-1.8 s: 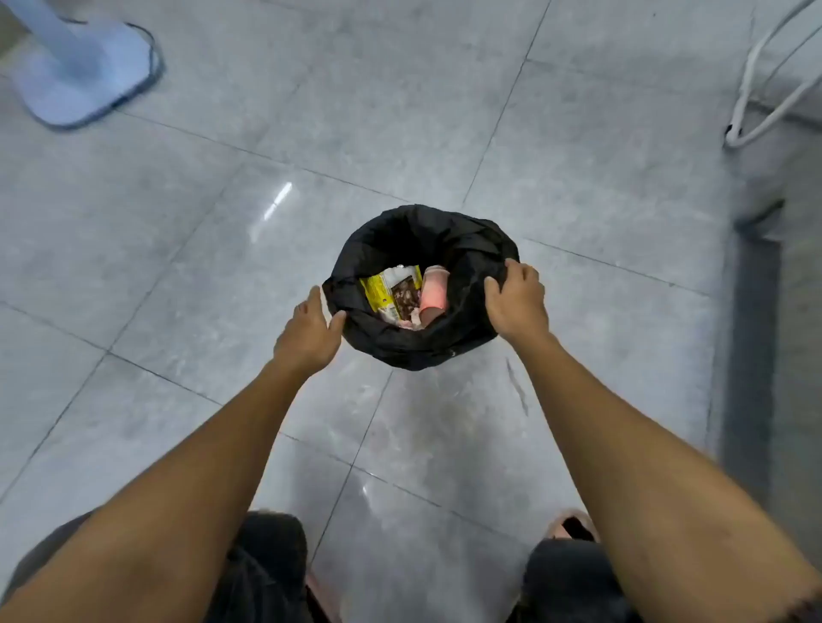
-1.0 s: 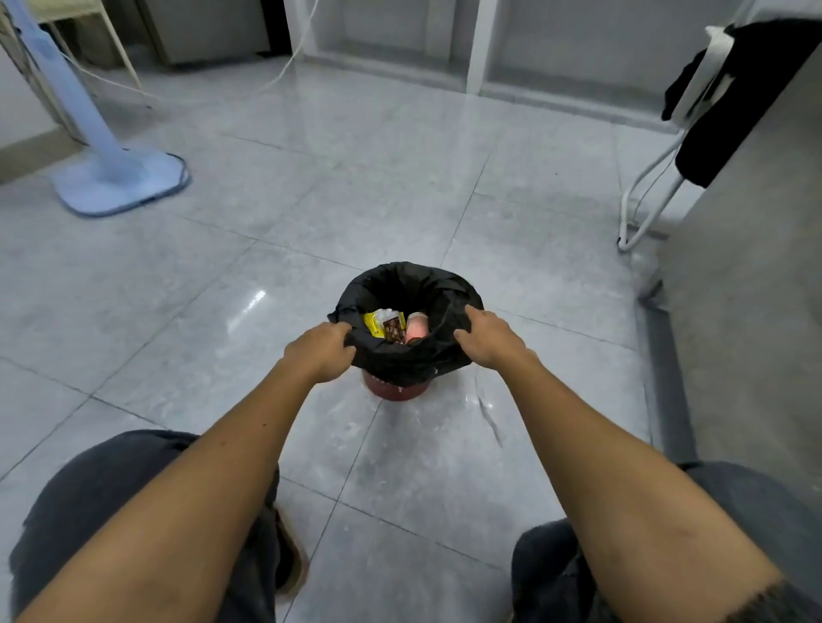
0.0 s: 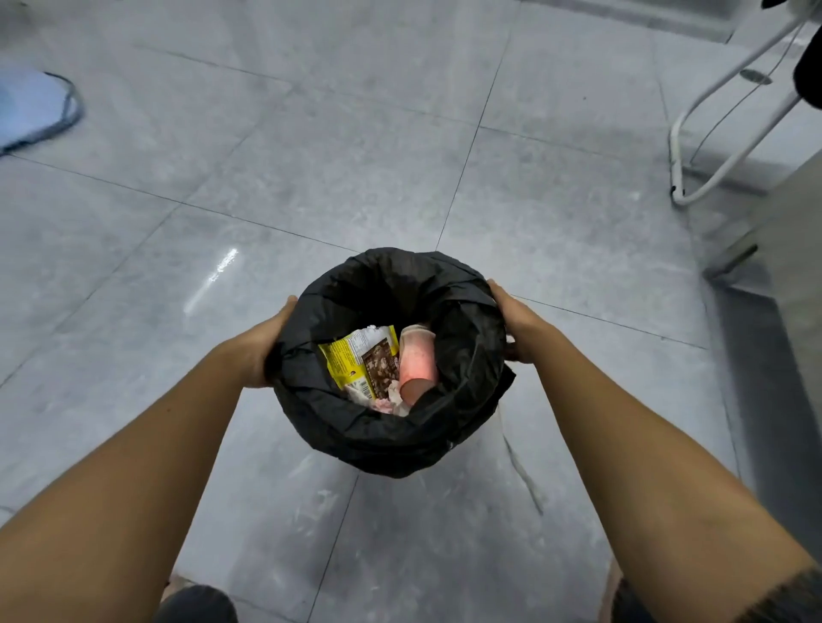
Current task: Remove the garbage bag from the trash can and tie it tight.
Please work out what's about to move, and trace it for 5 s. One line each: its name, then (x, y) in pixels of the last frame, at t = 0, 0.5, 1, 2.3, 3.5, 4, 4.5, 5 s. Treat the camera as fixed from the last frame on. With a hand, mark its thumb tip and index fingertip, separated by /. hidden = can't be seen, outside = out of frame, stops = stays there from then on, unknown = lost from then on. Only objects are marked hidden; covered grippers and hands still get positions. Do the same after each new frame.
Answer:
black garbage bag: (392, 361) (406, 349) (410, 362) (413, 371) (390, 334) (388, 360) (385, 383) (396, 397)
left hand: (305, 297)/(327, 342) (267, 266)/(287, 253) (278, 255)/(275, 223) (212, 410)/(258, 440) (330, 291)/(330, 268) (355, 346)/(397, 314) (320, 397)/(303, 287) (378, 349)/(401, 355)
right hand: (487, 280)/(476, 310) (511, 257)/(507, 237) (567, 269)/(537, 248) (563, 363)/(562, 355) (455, 306)/(456, 317) (394, 347)/(413, 303) (425, 382)/(391, 378) (422, 374)/(392, 344)

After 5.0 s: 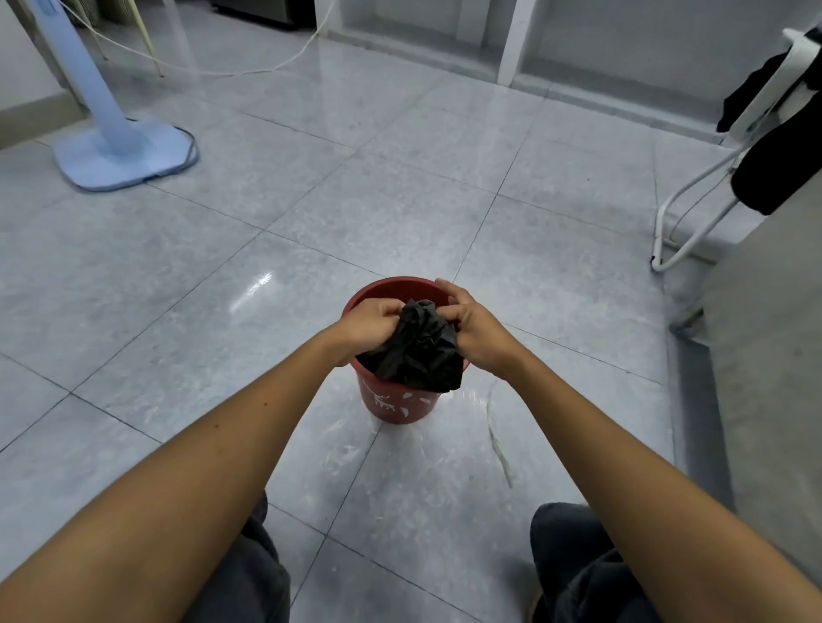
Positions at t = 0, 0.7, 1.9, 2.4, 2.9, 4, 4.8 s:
black garbage bag: (416, 347) (400, 349) (399, 353) (400, 326) (403, 332) (413, 337) (414, 335)
pale plastic string: (492, 434) (492, 434) (492, 434) (492, 434) (492, 434) (492, 434) (490, 399)
left hand: (410, 318)/(422, 325) (355, 332)/(370, 331) (372, 344)/(377, 340) (357, 288)/(356, 289) (404, 286)/(410, 290) (410, 326)/(409, 287) (420, 319)/(405, 302)
right hand: (432, 334)/(417, 318) (435, 325)/(410, 325) (418, 310)/(407, 307) (434, 289)/(420, 292) (422, 317)/(408, 315) (419, 332)/(419, 313) (504, 400)/(502, 403)

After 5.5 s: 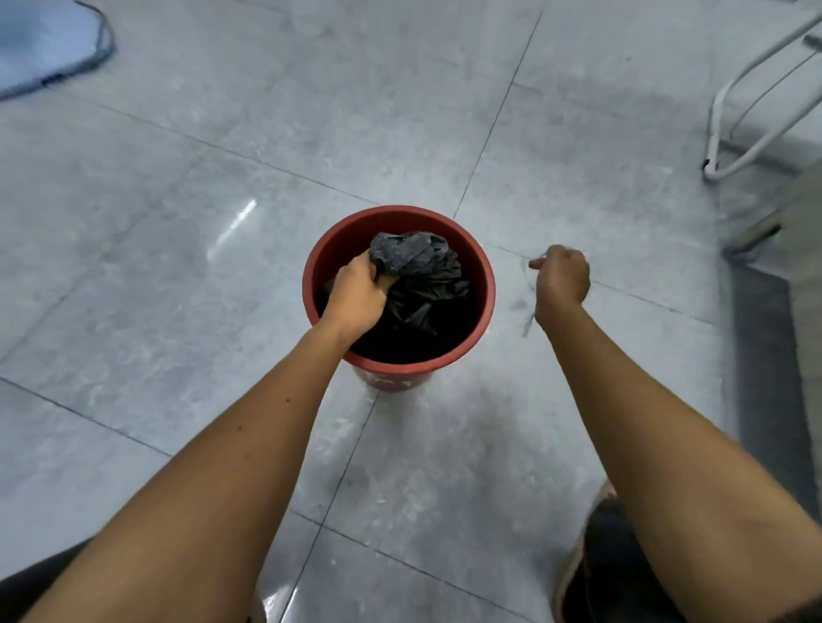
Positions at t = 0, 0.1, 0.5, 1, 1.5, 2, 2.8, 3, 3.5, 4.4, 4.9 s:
black garbage bag: (414, 289) (415, 288) (404, 292) (405, 299) (396, 285) (413, 288) (404, 295) stops
pale plastic string: (534, 285) (512, 240) (369, 244) (301, 276) (419, 316) (405, 305) (404, 316) (409, 307) (404, 304) (387, 297) (402, 291)
left hand: (395, 270)/(394, 256) (399, 270)/(397, 253) (388, 283)/(401, 245) (386, 281)/(396, 252) (394, 264)/(386, 273) (402, 293)/(374, 286) (406, 302)/(398, 296) (410, 301)/(389, 293) (411, 296)/(392, 283) (400, 290)/(398, 276) (412, 306)/(409, 281)
right hand: (554, 260)/(537, 257) (529, 192)/(514, 185) (439, 243)/(421, 238) (437, 259)/(410, 256) (418, 281)/(407, 289) (417, 278)/(412, 299) (414, 283)/(411, 293) (412, 285)/(410, 296) (412, 302)/(411, 303) (403, 297)/(391, 284) (410, 293)/(414, 296)

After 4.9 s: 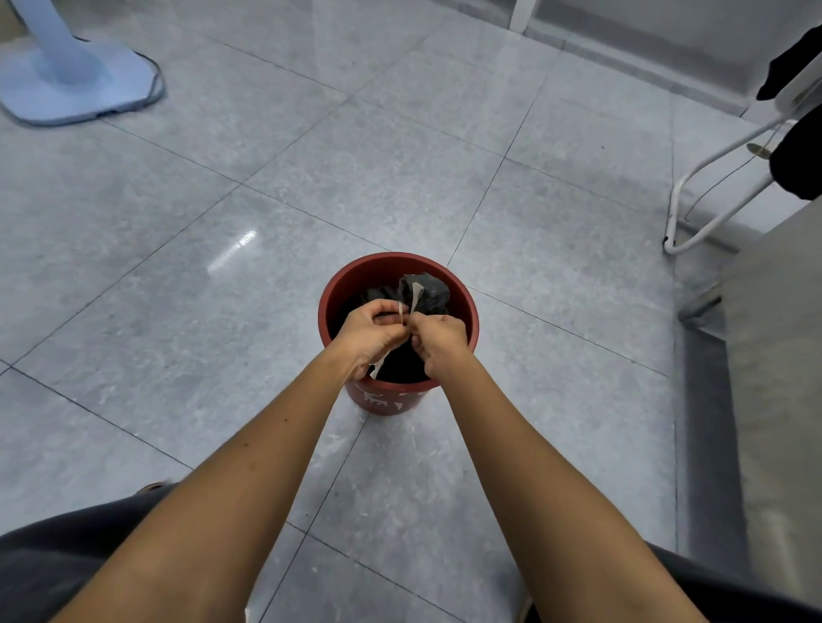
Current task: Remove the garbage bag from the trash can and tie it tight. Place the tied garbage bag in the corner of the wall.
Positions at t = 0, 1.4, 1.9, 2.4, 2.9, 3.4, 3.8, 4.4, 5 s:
pale plastic string: (407, 317) (407, 316) (412, 317) (407, 322) (409, 319) (416, 329) (407, 320) (417, 314) outside
left hand: (410, 333)/(409, 312) (405, 324)/(402, 301) (412, 320)/(404, 299) (404, 317)/(398, 296) (413, 318)/(400, 298) (386, 325)/(385, 315) (387, 329)/(374, 299) (404, 301)/(403, 275) outside
right hand: (409, 322)/(413, 325) (412, 327)/(427, 317) (421, 319)/(426, 332) (410, 331)/(413, 347) (416, 324)/(408, 337) (453, 324)/(449, 340) (442, 327)/(449, 288) (411, 308)/(412, 277) outside

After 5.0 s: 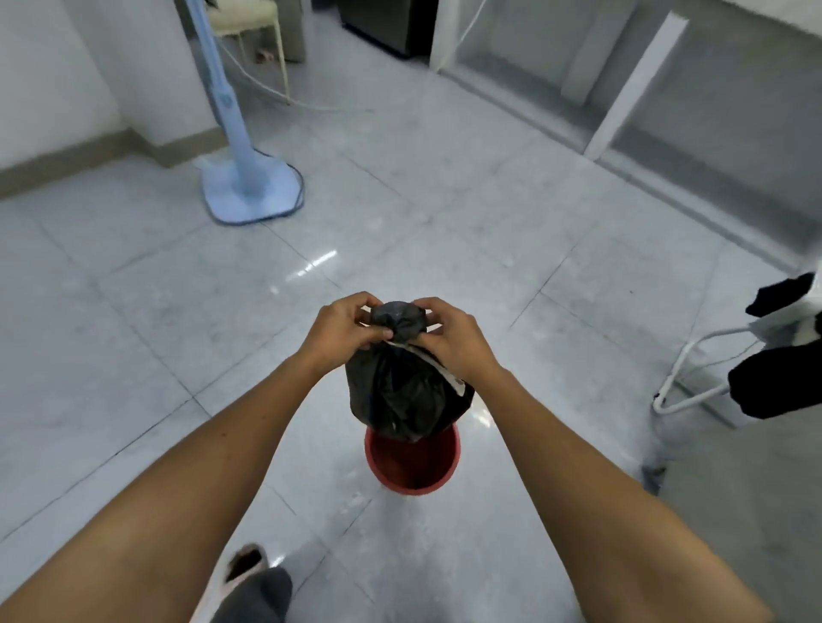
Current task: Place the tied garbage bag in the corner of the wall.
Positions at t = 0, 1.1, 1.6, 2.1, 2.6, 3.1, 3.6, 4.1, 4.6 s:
black garbage bag: (406, 375) outside outside outside outside outside outside outside outside
pale plastic string: (426, 358) outside outside outside outside outside outside stops
left hand: (391, 338)/(384, 318) outside outside outside outside outside outside outside outside
right hand: (402, 336)/(405, 311) outside outside outside outside outside outside outside outside

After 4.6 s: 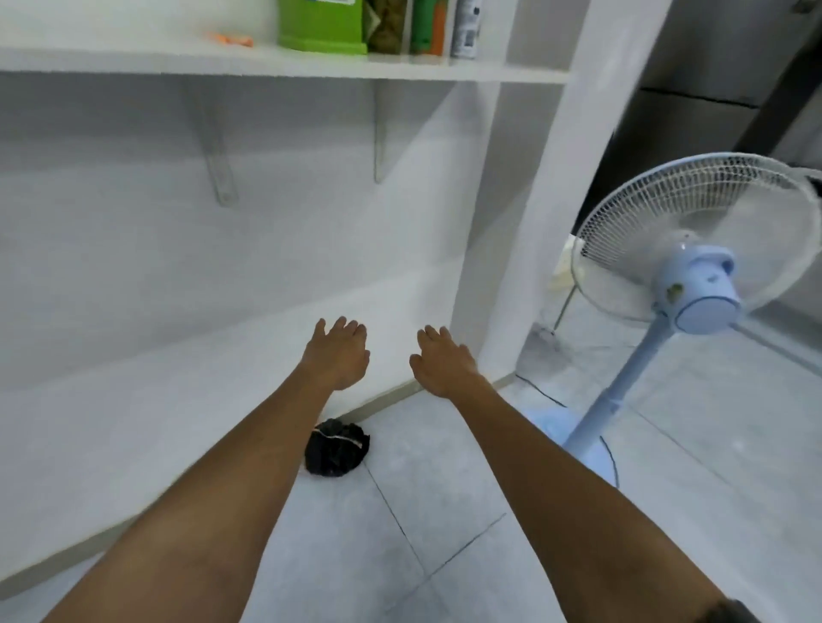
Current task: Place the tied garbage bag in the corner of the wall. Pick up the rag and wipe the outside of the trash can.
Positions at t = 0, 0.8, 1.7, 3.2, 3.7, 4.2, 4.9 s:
left hand: (364, 347)/(359, 322) outside unknown

